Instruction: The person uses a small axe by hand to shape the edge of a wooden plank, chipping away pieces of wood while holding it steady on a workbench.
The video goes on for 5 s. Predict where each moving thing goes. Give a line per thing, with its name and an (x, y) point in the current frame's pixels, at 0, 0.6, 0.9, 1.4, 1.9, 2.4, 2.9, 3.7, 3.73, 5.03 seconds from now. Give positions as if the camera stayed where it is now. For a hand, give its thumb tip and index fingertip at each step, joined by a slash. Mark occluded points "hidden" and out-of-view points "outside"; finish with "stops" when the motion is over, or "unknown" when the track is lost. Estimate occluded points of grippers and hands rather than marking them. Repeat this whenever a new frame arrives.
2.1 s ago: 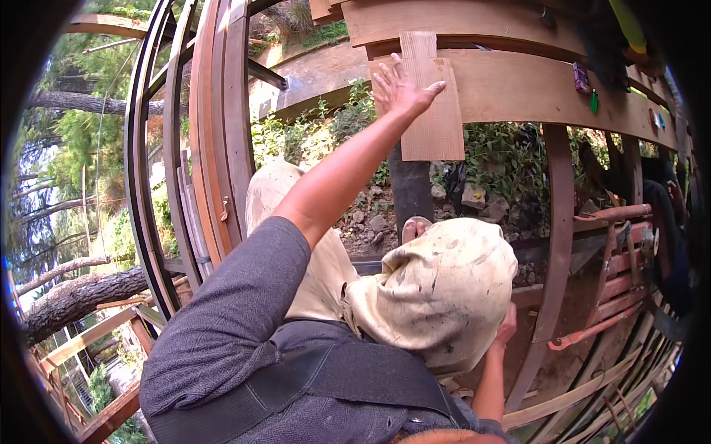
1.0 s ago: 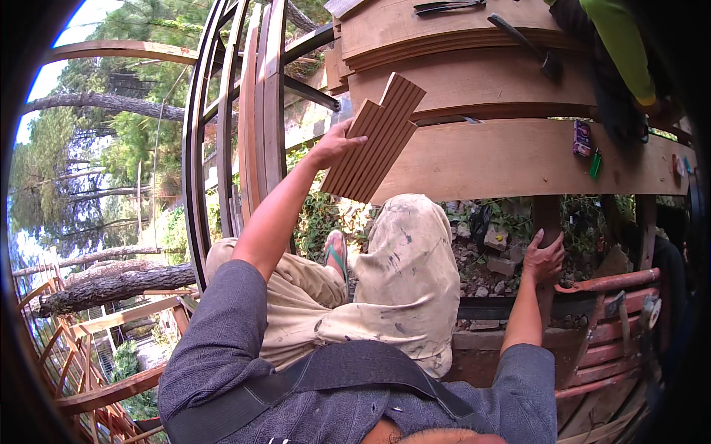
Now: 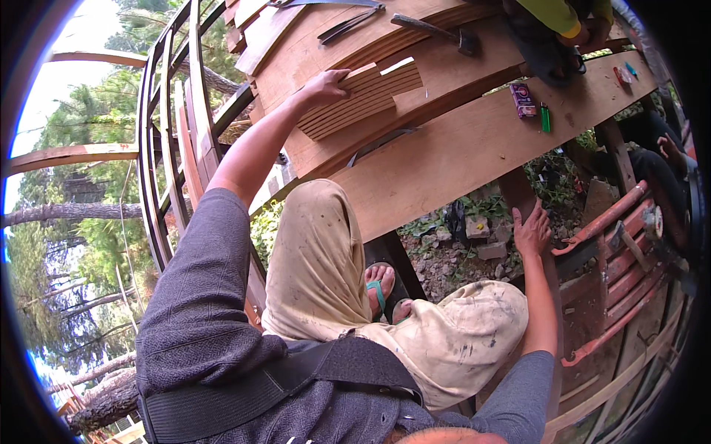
notched wooden plank with grooved back: (358, 100) (362, 106) (358, 119) (367, 107) (363, 99) (361, 104) (349, 180) (339, 205) stops
small axe with wooden handle: (442, 33) (442, 33) (443, 42) (502, 100) (504, 117) (504, 116) (500, 111) (433, 202) (432, 194) (447, 147)
left hand: (353, 96)/(355, 78) (357, 111)/(357, 99) (355, 130)/(357, 116) (362, 114)/(359, 102) (358, 103)/(351, 92) (356, 106)/(356, 91) (347, 191)/(342, 174) (334, 210)/(331, 187) (336, 210)/(332, 187) (341, 210)/(331, 198)
right hand: (516, 209)/(539, 198) (435, 38)/(449, 35) (435, 27)/(439, 38) (492, 98)/(512, 86) (497, 115)/(502, 103) (496, 118)/(503, 105) (488, 119)/(495, 102) (422, 235)/(435, 210) (418, 229)/(432, 205) (418, 178)/(436, 166)

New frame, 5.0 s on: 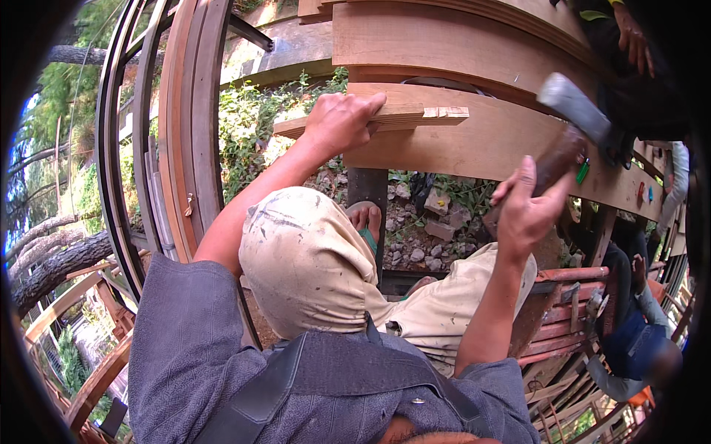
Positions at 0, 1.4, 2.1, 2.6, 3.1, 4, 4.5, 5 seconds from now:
notched wooden plank with grooved back: (375, 118) (373, 121) (365, 121) (361, 125) (353, 119) (352, 119) (368, 128) (374, 131)
small axe with wooden handle: (559, 153) (497, 149) (568, 178) (460, 155) (540, 148) (432, 151) (544, 158) (512, 178)
left hand: (372, 123)/(370, 103) (364, 121)/(364, 108) (365, 127)/(361, 109) (359, 131)/(353, 115) (349, 125)/(343, 109) (349, 124)/(343, 106) (369, 137)/(364, 120) (364, 142)/(362, 124)
right hand: (520, 158)/(535, 158) (499, 161)/(508, 165) (529, 162)/(538, 167) (445, 167)/(458, 162) (495, 153)/(502, 156) (434, 163)/(445, 161) (505, 168)/(512, 168) (493, 181)/(500, 181)

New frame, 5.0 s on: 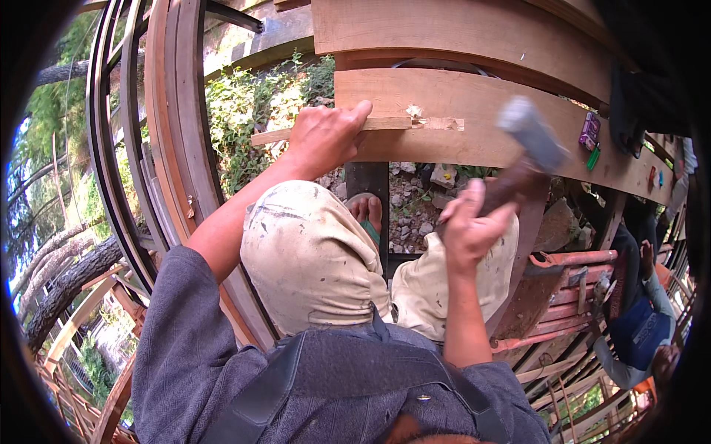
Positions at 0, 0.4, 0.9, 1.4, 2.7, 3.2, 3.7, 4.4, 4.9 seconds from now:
notched wooden plank with grooved back: (362, 124) (360, 126) (350, 123) (354, 122) (350, 119) (347, 118) (335, 92) (349, 159) (350, 159)
small axe with wooden handle: (515, 175) (451, 157) (476, 152) (474, 160) (463, 149) (439, 144) (484, 182) (484, 196) (481, 196)
left hand: (353, 137)/(349, 119) (353, 135)/(349, 118) (344, 134)/(342, 114) (349, 132)/(341, 115) (342, 126)/(333, 109) (342, 130)/(331, 111) (342, 93)/(347, 60) (365, 197)/(363, 157) (362, 194)/(362, 156)
right hand: (494, 180)/(502, 178) (454, 178)/(470, 175) (443, 173)/(454, 172) (451, 177)/(468, 173) (433, 169)/(443, 168) (418, 166)/(428, 165) (467, 192)/(470, 198) (466, 207)/(469, 210) (462, 208)/(467, 210)

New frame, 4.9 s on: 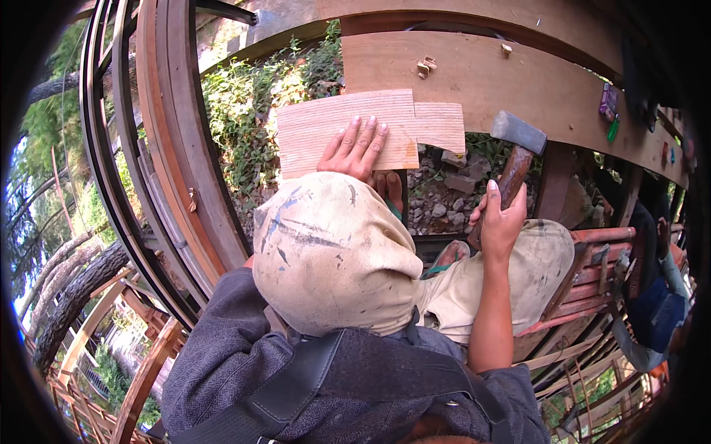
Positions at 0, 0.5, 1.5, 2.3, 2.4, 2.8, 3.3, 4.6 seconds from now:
notched wooden plank with grooved back: (367, 129) (362, 124) (363, 122) (365, 120) (364, 121) (363, 107) (397, 6) (477, 12)
small axe with wooden handle: (512, 166) (530, 174) (515, 194) (506, 192) (508, 186) (511, 181) (509, 124) (515, 129)
left hand: (382, 168)/(380, 125) (366, 162)/(376, 115) (359, 154)/(377, 110) (347, 149)/(379, 108) (350, 149)/(379, 109) (353, 121)/(366, 98) (466, 59)/(469, 42) unknown
right hand: (493, 180)/(497, 182) (504, 188)/(511, 179) (490, 208)/(496, 199) (484, 206)/(489, 201) (483, 201)/(488, 197) (490, 198)/(501, 190) (499, 156)/(514, 144) (500, 152)/(516, 146)

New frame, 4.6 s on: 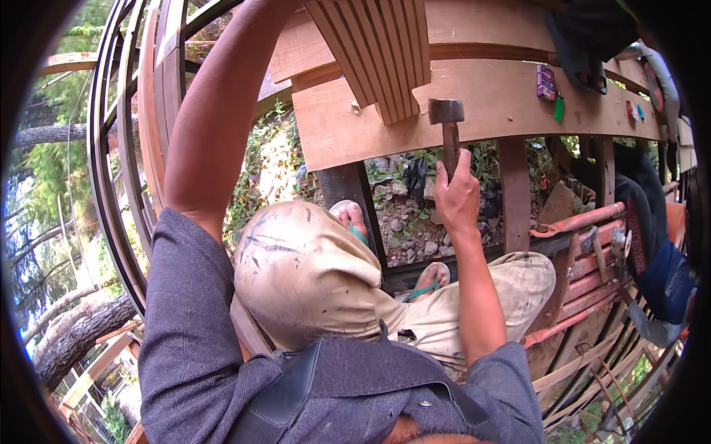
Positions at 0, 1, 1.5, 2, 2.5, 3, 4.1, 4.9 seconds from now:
notched wooden plank with grooved back: (375, 47) (380, 52) (373, 50) (374, 49) (365, 58) (363, 145) (380, 118) (375, 70)
small axe with wooden handle: (450, 138) (452, 128) (437, 123) (435, 129) (440, 135) (467, 140) stops
left hand: outside outside outside (388, 6)/outside (338, 50)/(337, 19) (346, 215)/(365, 187) (398, 111)/(373, 69) outside
right hand: (441, 163)/(455, 153) (442, 153)/(456, 145) (436, 154)/(449, 144) (434, 150)/(449, 144) (431, 152)/(440, 154) (453, 153)/(459, 158) stops

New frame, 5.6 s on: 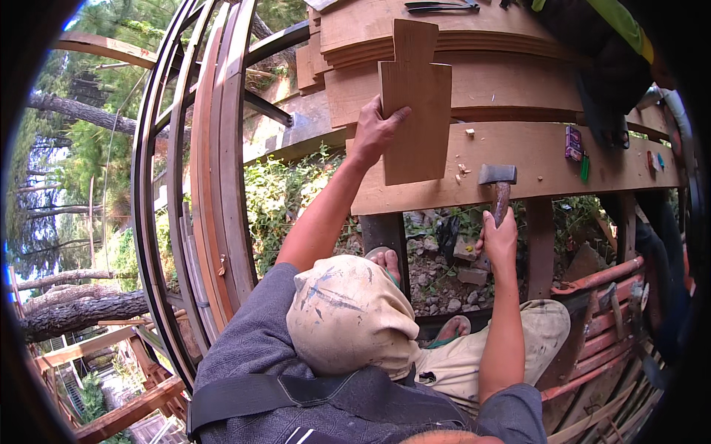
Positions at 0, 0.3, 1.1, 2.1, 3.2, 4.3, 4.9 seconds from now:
notched wooden plank with grooved back: (416, 105) (410, 141) (404, 146) (405, 150) (399, 155) (391, 149) (393, 148)
small axe with wooden handle: (500, 196) (516, 192) (507, 148) (489, 161) (491, 167) (585, 153) (581, 163)
left hand: (413, 116)/(407, 102) (407, 143)/(396, 129) (405, 149)/(397, 129) (404, 156)/(400, 133) (396, 162)/(388, 142) (392, 156)/(384, 132) (391, 154)/(381, 133)
right hand: (485, 213)/(492, 218) (498, 204)/(499, 212) (498, 160)/(502, 170) (499, 167)/(506, 174) (477, 179)/(481, 184) (562, 149)/(561, 161) (535, 158)/(542, 165)

